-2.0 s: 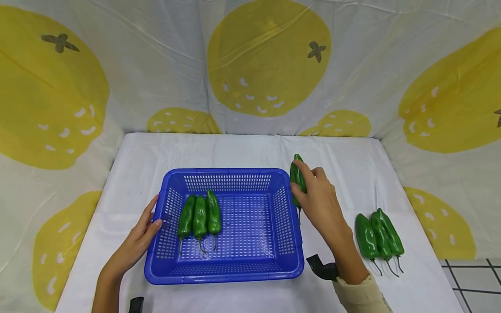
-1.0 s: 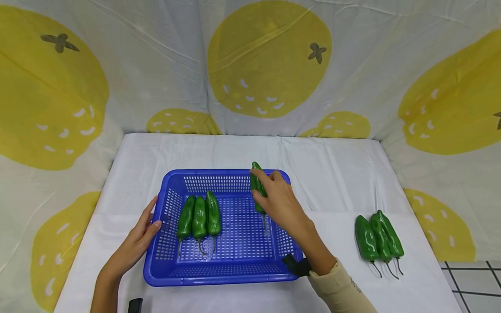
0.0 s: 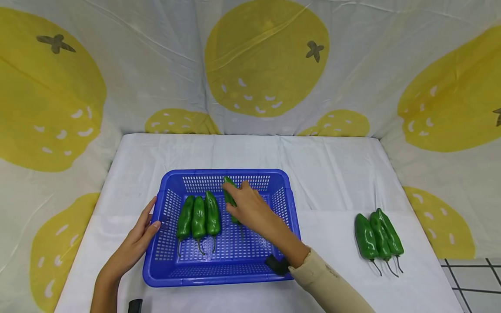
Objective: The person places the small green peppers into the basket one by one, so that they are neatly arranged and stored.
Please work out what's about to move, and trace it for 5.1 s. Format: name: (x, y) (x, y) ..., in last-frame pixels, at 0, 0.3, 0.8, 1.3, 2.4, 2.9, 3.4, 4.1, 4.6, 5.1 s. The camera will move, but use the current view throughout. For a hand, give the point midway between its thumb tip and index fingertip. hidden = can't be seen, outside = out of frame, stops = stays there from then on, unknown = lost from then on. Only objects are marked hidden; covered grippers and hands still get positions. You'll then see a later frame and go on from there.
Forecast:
small green pepper: (231, 199) (226, 203) (223, 207) (225, 213) stops
right hand: (229, 196) (223, 199) (220, 204) (222, 208) (227, 198) (261, 183) (333, 189) (369, 218) (368, 228) (363, 227)

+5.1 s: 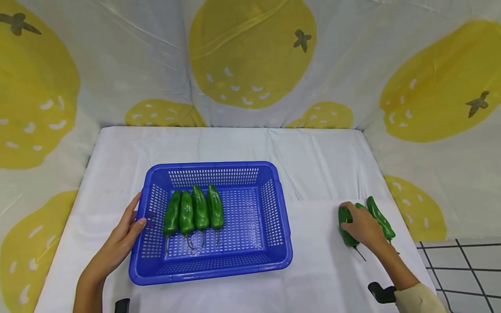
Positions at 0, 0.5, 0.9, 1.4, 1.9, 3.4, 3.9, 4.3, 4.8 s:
small green pepper: (348, 226) (347, 225) (342, 220) (332, 204) (312, 189) (241, 195) (235, 199) (233, 205) (231, 209)
right hand: (349, 217) (349, 216) (345, 209) (333, 192) (313, 178) (238, 184) (232, 188) (228, 197) (226, 200)

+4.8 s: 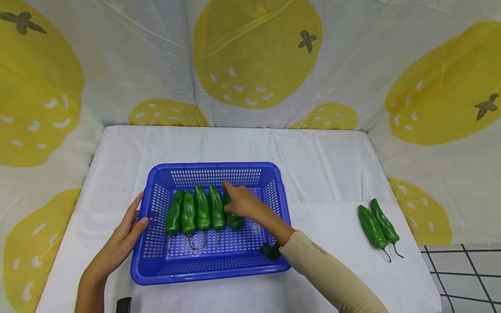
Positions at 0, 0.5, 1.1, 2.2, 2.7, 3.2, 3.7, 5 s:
small green pepper: (372, 228) (372, 228) (372, 228) (372, 228) (369, 222) (368, 225) (370, 222) (334, 198)
right hand: (228, 200) (234, 192) (256, 176) (375, 213) (378, 220) (377, 221) (377, 214) (337, 188)

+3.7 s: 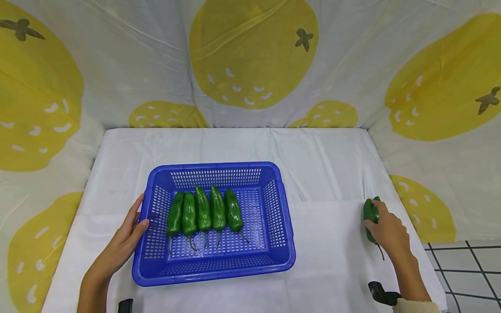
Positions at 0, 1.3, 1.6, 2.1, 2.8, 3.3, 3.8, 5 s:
small green pepper: (371, 220) (335, 197) (324, 192) (301, 183) (272, 184) (256, 193) (249, 201) (249, 208)
right hand: (379, 212) (338, 186) (326, 182) (302, 174) (271, 173) (252, 185) (243, 195) (251, 188)

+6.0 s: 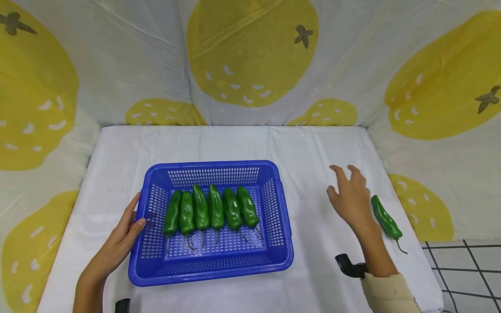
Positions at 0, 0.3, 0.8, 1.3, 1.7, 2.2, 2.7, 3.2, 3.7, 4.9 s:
small green pepper: (386, 218) (386, 218) (386, 218) (384, 213) (382, 211) (361, 197) (338, 191) (305, 187) (273, 188) (261, 207)
right hand: (338, 178) (375, 194) (388, 208) (393, 210) (390, 206) (365, 190) (340, 181) (305, 176) (272, 175) (254, 193)

